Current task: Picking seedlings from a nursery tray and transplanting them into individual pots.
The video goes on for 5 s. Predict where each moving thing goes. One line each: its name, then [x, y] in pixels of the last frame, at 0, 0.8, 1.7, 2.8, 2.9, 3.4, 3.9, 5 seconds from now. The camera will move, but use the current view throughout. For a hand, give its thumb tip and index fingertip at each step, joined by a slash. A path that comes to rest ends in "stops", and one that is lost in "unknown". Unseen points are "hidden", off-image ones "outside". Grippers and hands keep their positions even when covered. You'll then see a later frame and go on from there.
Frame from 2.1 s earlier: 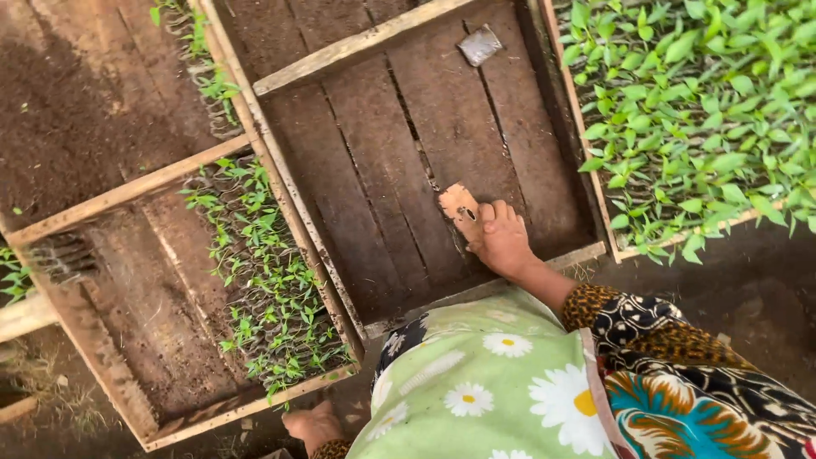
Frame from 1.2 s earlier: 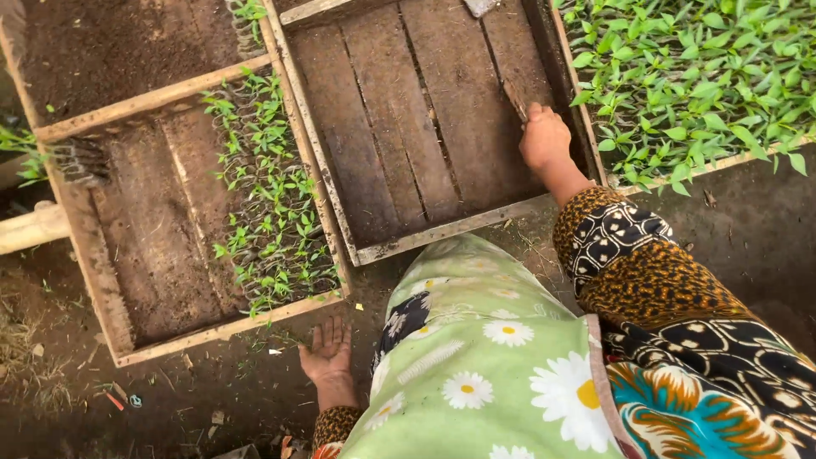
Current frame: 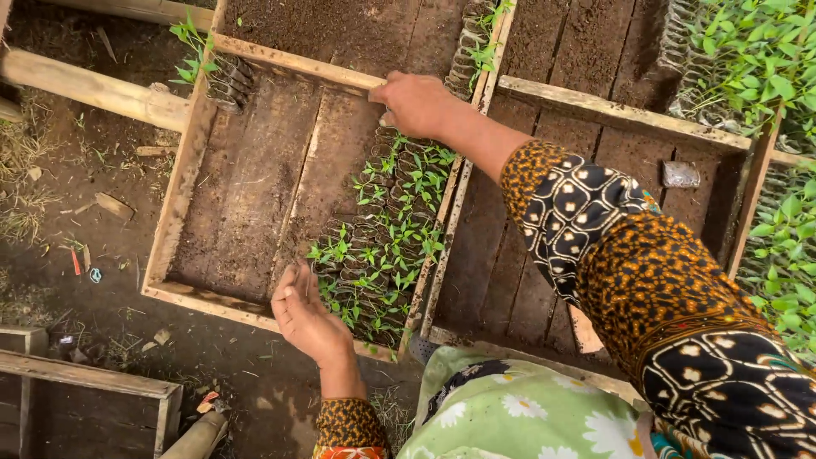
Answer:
bunch of bagged seedlings: hidden hidden [400, 121] [477, 247] [482, 254] [506, 315] [531, 211] [493, 120]
left hand: [288, 291]/[287, 276] [337, 284]/[335, 269] [353, 273]/[352, 259] [449, 226]/[493, 237] [458, 229]/[507, 246] [487, 259]/[513, 289] [474, 184]/[508, 215] [470, 130]/[480, 144]
right hand: [380, 126]/[370, 98] [372, 135]/[377, 127] [378, 150]/[365, 127] [553, 230]/[520, 209] [573, 262]/[524, 214] [546, 332]/[489, 279] [539, 234]/[526, 191] [521, 118]/[519, 107]

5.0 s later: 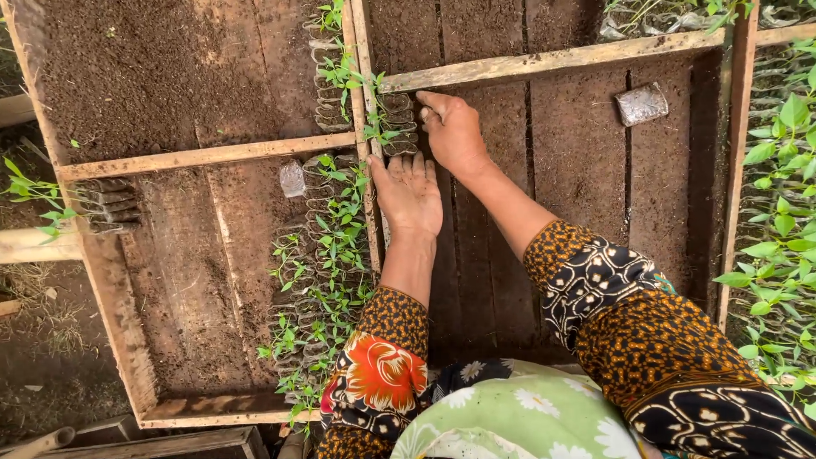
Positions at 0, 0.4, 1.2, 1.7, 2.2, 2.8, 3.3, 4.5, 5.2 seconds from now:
small seedling in soil bag: hidden hidden hidden [325, 307] [312, 343] [302, 337] [331, 322] [404, 296] [422, 266]
leafy seedling in soil bag: hidden hidden hidden hidden [274, 255] [267, 251] [335, 314] [424, 219] [416, 150]
left hand: [363, 159]/[393, 153] [370, 131]/[392, 131] [407, 258]/[428, 232] [303, 307]/[326, 279] [292, 325]/[304, 332] [277, 327]/[282, 295] [310, 307]/[334, 275] [409, 275]/[437, 252] [420, 249]/[436, 237]
right hand: [423, 109]/[417, 96] [414, 126]/[415, 126] [294, 168]/[292, 180] [294, 312]/[304, 303] [281, 262]/[255, 241] [269, 254]/[261, 247] [309, 332]/[291, 313] [432, 251]/[421, 206] [421, 172]/[423, 148]

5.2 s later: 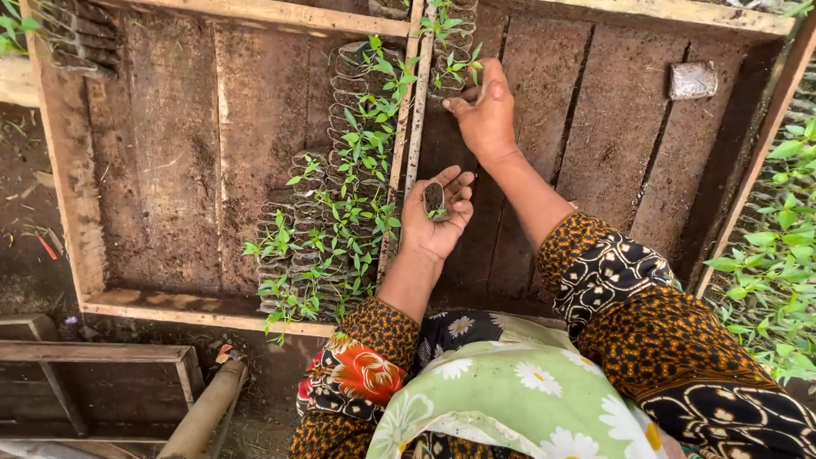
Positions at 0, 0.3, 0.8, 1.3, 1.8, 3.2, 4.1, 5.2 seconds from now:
small seedling in soil bag: [433, 200] [421, 214] [325, 265] [297, 267] [324, 257] [330, 314] [322, 275] [436, 225]
crumpled grey soil bags: hidden hidden hidden hidden hidden [294, 175] [334, 326] [453, 266]
left hand: [436, 183]/[455, 173] [415, 194]/[424, 200] [305, 247]/[333, 245] [279, 256]/[300, 240] [298, 252]/[318, 235] [313, 302]/[322, 296] [301, 282]/[313, 271] [413, 227]/[419, 214]
right hand: [454, 102]/[467, 75] [454, 74]/[457, 53] [291, 145]/[284, 151] [304, 162]/[296, 163] [298, 252]/[295, 258] [299, 178]/[295, 166] [346, 310]/[326, 300] [458, 275]/[454, 264]

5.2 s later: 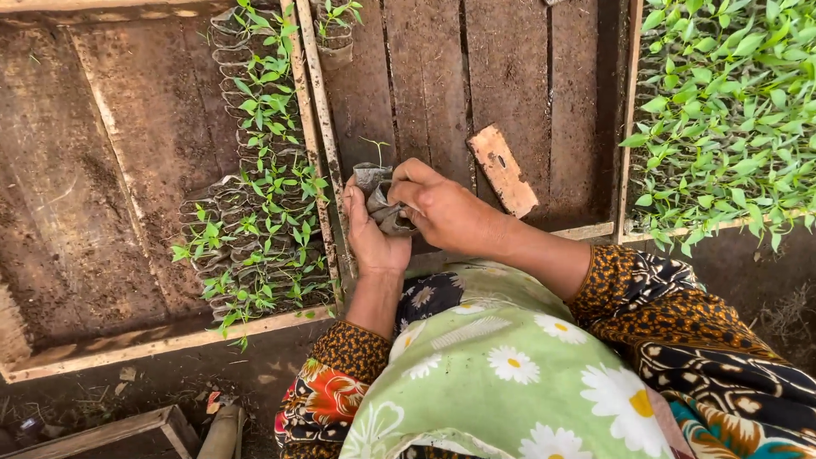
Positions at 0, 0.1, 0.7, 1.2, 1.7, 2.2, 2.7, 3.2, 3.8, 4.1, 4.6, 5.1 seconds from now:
small seedling in soil bag: [371, 181] [372, 177] [358, 238] [362, 252] [349, 249] [340, 246] [351, 261] [377, 269] [342, 288] [300, 303] [281, 321] [278, 330]
crumpled grey soil bags: [395, 210] [399, 208] [575, 196] [570, 202] [570, 211] [570, 211] [570, 211] [570, 211] [570, 211] [570, 211] hidden hidden
tiny sprout in soil bag: hidden hidden hidden hidden [338, 60] [339, 54] [500, 118] [586, 209] [586, 209] hidden hidden hidden
left hand: [349, 189]/[352, 176] [350, 185]/[355, 173] [331, 242]/[343, 233] [335, 252]/[350, 252] [329, 244]/[347, 247] [322, 233]/[337, 231] [335, 247]/[354, 248] [361, 250]/[382, 256] [319, 268]/[334, 276] [271, 298]/[283, 295] [258, 316]/[262, 319] [255, 321]/[263, 326]
right hand: [399, 213]/[392, 204] [413, 208]/[412, 200] [589, 200]/[582, 196] [579, 204]/[574, 189] [546, 177]/[546, 170] [358, 70]/[351, 59] [520, 118]/[510, 110] [598, 176]/[575, 181] [521, 191]/[510, 181] [284, 176]/[274, 175] [181, 200]/[186, 202] [191, 224]/[178, 219]

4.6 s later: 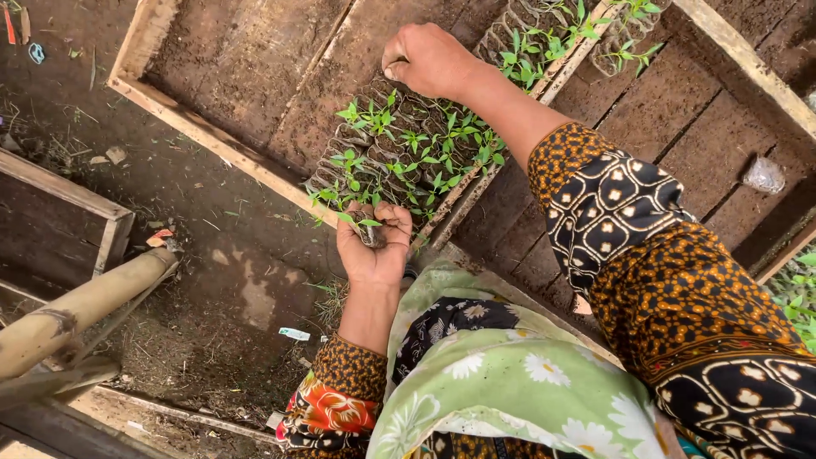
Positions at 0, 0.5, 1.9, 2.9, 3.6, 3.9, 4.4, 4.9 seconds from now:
small seedling in soil bag: [367, 227] [361, 231] [500, 233] [482, 249] [359, 271] [344, 263] [327, 206] [406, 194]
small grey soil bag: [389, 87] [370, 82] [568, 246] [491, 245] [364, 262] [351, 256] [334, 196] [415, 187]
green seedling in soil bag: hidden hidden hidden hidden [355, 116] [356, 114] [374, 97] [438, 171]
left hand: [354, 208]/[357, 212] [351, 210]/[355, 218] [501, 213]/[515, 214] [478, 228]/[495, 246] [353, 249]/[365, 252] [331, 244]/[344, 241] [308, 189]/[341, 158] [390, 163]/[418, 152]
right hand: [389, 70]/[387, 76] [371, 94]/[363, 81] [578, 239]/[571, 221] [544, 241]/[540, 232] [363, 115]/[345, 99] [361, 121]/[347, 108] [378, 85]/[363, 84] [465, 163]/[432, 151]

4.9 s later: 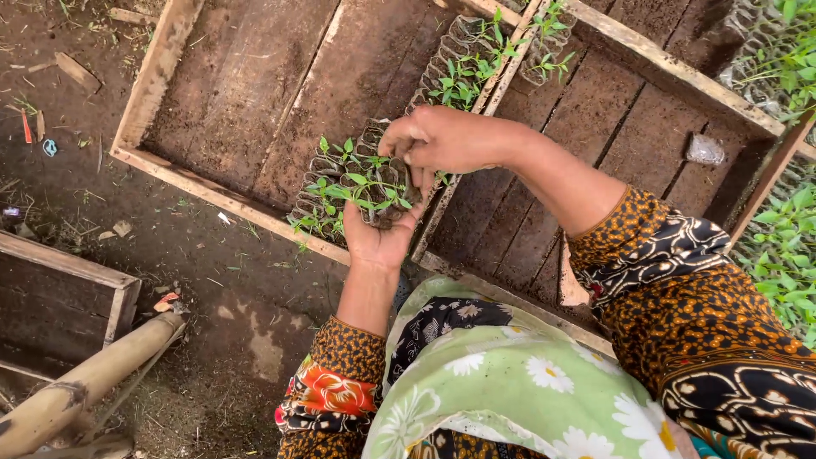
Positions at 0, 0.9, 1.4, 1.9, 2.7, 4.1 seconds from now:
small seedling in soil bag: [377, 204] [533, 126] [522, 102] stops
small grey soil bag: [385, 198] [527, 128] [518, 110] [518, 105] hidden hidden
green seedling in soil bag: [398, 176] [542, 120] [530, 90] stops
handful of bagged seedlings: hidden [323, 181] [323, 181] [323, 181] [323, 181] [338, 281]
left hand: [359, 179]/[383, 167] [463, 138]/[490, 157] [484, 112]/[497, 127] [491, 104]/[498, 121] [457, 164]/[475, 156] [295, 277]/[304, 277]
right hand: [413, 160]/[386, 156] [524, 165]/[531, 125] [538, 115]/[544, 95] [524, 117]/[528, 107] [311, 140]/[297, 143] [312, 191]/[306, 184]

